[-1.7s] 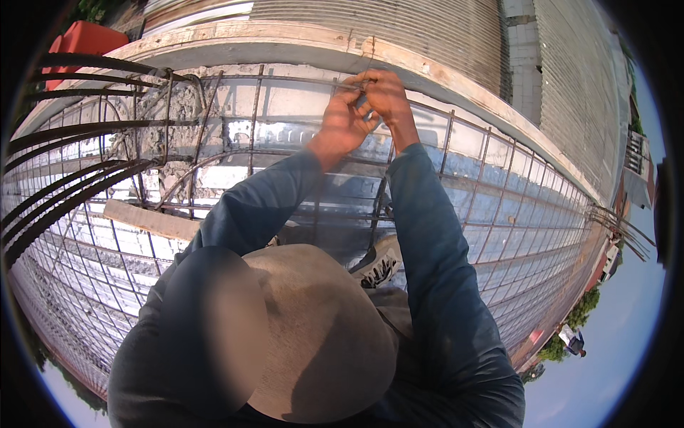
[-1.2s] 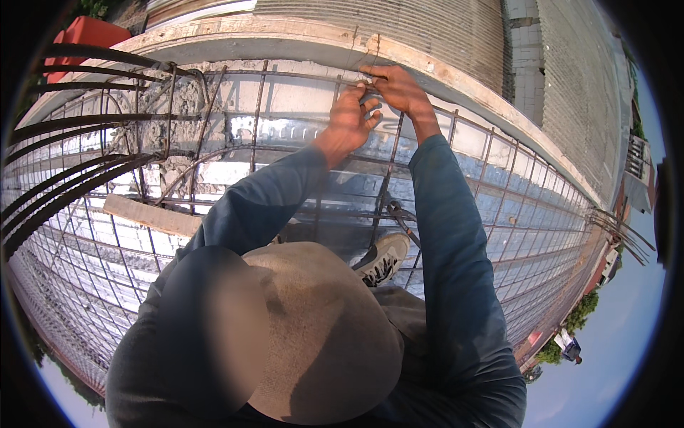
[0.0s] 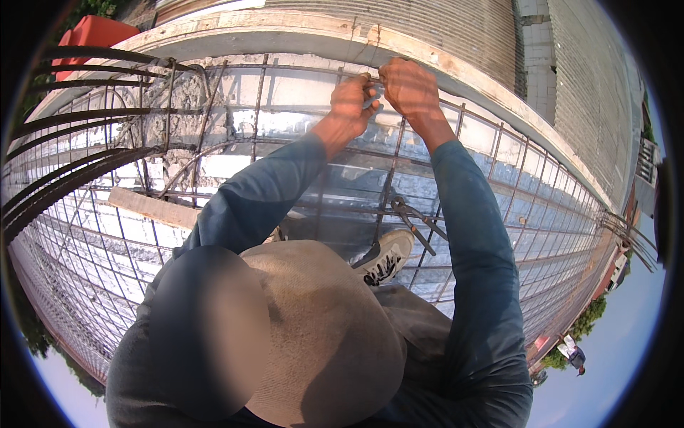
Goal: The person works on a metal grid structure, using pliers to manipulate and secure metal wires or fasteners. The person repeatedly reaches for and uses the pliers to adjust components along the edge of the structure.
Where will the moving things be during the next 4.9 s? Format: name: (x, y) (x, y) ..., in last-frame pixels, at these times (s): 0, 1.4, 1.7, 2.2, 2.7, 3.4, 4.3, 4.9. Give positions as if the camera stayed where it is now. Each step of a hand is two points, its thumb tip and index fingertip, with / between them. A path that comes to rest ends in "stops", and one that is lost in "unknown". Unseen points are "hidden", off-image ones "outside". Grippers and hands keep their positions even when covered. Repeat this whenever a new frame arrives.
left hand: (366, 76)/(371, 77) (366, 92)/(368, 82) (370, 88)/(360, 71) (368, 86)/(363, 69) (364, 82)/(363, 67) (367, 74)/(365, 68) stops
right hand: (387, 79)/(388, 77) (382, 99)/(383, 97) (385, 74)/(378, 62) (374, 90)/(373, 82) (372, 72)/(377, 70) (384, 81)/(380, 74) (379, 72)/(371, 64) (372, 74)/(371, 74)

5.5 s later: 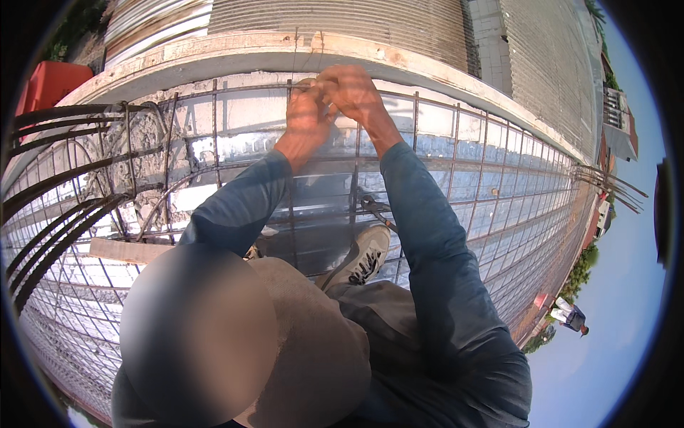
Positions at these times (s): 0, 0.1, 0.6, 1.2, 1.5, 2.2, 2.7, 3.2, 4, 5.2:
dark metal pliers: (377, 210) (377, 210) (377, 210) (377, 210) (377, 210) (377, 210) (377, 210) (377, 210) hidden (443, 219)
thin tie wire: (318, 81) (319, 81) (307, 80) (303, 65) (314, 78) (307, 79) (300, 65) (300, 65) hidden hidden
left hand: (315, 84)/(318, 81) (311, 85)/(316, 80) (301, 87)/(314, 80) (300, 89)/(315, 83) (308, 86)/(316, 78) (304, 88)/(313, 80) (302, 81)/(311, 75) (330, 128)/(336, 124) (171, 310)/(160, 312) (204, 264)/(197, 265)
right hand: (318, 84)/(318, 84) (314, 84)/(314, 82) (309, 80)/(307, 76) (311, 99)/(316, 94) (317, 80)/(314, 77) (307, 81)/(317, 81) (447, 157)/(445, 152) (472, 170)/(469, 175) (385, 213)/(389, 194) (429, 188)/(428, 196)

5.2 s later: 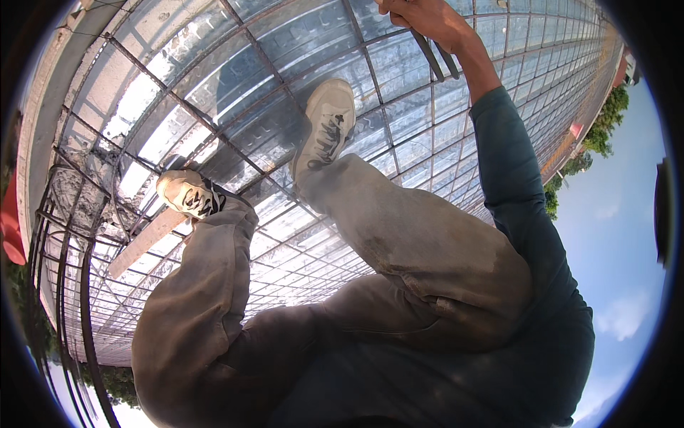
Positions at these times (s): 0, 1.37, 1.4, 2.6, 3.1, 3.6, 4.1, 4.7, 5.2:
dark metal pliers: (426, 43) (435, 273) (435, 270) (427, 263) (423, 253) (454, 236) (416, 322) (537, 286) (517, 270)
left hand: (198, 197)/(196, 199) (300, 173)/(261, 186) (296, 170)/(260, 188) (306, 161)/(281, 183) (321, 184)/(321, 188) (313, 322)/(314, 320) (241, 409)/(248, 399) unknown
right hand: (387, 7)/(393, 16) (408, 271)/(415, 265) (408, 270)/(416, 265) (401, 268)/(406, 266) (394, 263)/(400, 257) (452, 246)/(454, 242) (408, 327)/(404, 331) (555, 274)/(548, 273) (522, 271)/(516, 274)

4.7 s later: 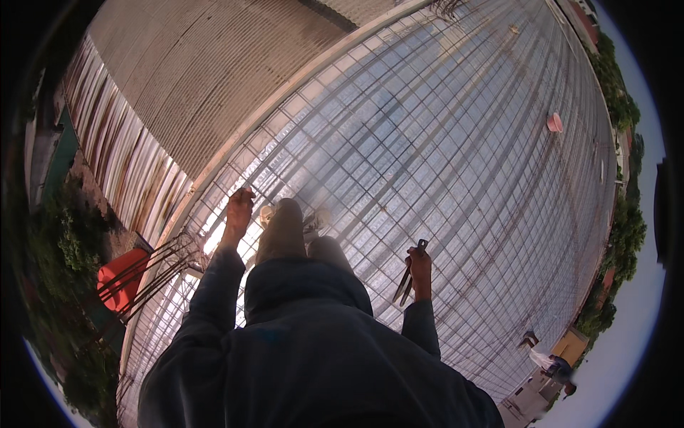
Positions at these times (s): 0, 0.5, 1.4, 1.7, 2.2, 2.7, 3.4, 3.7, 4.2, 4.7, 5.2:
dark metal pliers: (411, 271) (407, 270) (503, 146) (493, 85) (479, 48) (449, 25) (434, 28) (407, 60) (390, 62) (380, 40) (377, 48)
thin tie wire: (253, 193) (330, 105) (476, 40) (477, 68) (434, 59) (414, 38) (378, 58) (333, 71) (292, 109) (242, 139) (240, 140)
left hand: (249, 189)/(254, 198) (330, 100)/(325, 112) (485, 43)/(468, 39) (477, 60)/(472, 71) (433, 58)/(430, 63) (416, 38)/(414, 42) (375, 57)/(383, 59) (331, 75)/(332, 72) (289, 114)/(290, 108) (243, 141)/(239, 139) (241, 141)/(237, 140)
right hand: (412, 248)/(407, 252) (397, 267)/(395, 272) (494, 137)/(493, 143) (481, 80)/(479, 89) (467, 49)/(460, 53) (436, 34)/(429, 35) (414, 36)/(417, 38) (392, 72)/(393, 75) (389, 77)/(391, 79) (378, 55)/(384, 55) (375, 60)/(381, 60)

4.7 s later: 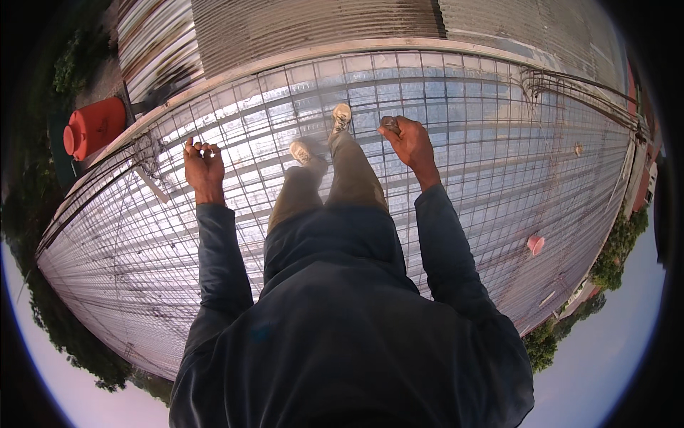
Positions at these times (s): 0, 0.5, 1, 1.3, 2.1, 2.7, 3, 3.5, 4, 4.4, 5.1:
dark metal pliers: (391, 126) (401, 102) (375, 110) (366, 115) (361, 118) stops
thin tie wire: (192, 140) (201, 123) (287, 72) (303, 72) (310, 48) (311, 49) (312, 49) (314, 50) (309, 52) (312, 47) (312, 48)
left hand: (191, 145)/(190, 138) (200, 127)/(199, 120) (286, 74)/(289, 72) (302, 73)/(306, 74) (304, 53)/(303, 51) (306, 53)/(306, 51) (308, 53)/(308, 52) (307, 50)/(306, 49) (311, 55)/(311, 53) stops
right hand: (381, 130)/(391, 131) (393, 110)/(401, 112) (380, 116)/(381, 116) (368, 112)/(371, 112) (315, 43)/(316, 41) (317, 47)/(316, 46) (317, 51)/(317, 49) (321, 51)/(321, 50) (309, 50)/(311, 49) (313, 38)/(311, 36) (316, 48)/(317, 47)

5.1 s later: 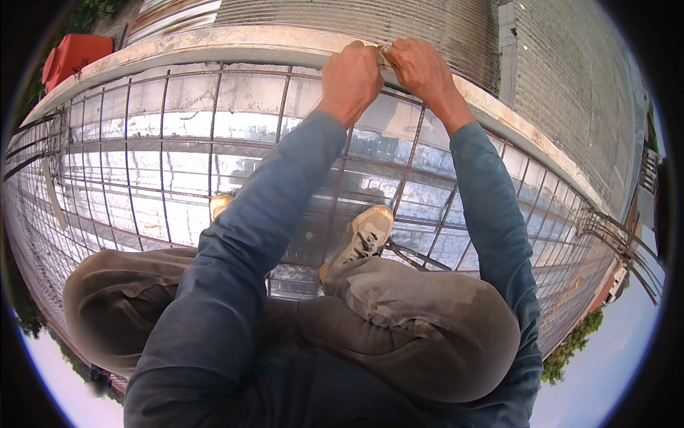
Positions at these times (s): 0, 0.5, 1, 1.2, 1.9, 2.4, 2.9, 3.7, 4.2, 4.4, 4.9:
thin tie wire: (382, 50) (377, 54) (377, 47) (375, 48) (374, 57) (376, 56) (375, 61) (373, 62) (381, 64) (382, 65) (381, 70)
right hand: (392, 54)/(392, 55) (387, 63)/(385, 54) (379, 39)/(377, 37) (381, 39)/(382, 39) (377, 62)/(381, 64) (375, 37)/(378, 34) (382, 60)/(378, 60) (371, 62)/(366, 69) (391, 65)/(391, 69) (372, 80)/(374, 84) (374, 84)/(371, 73)

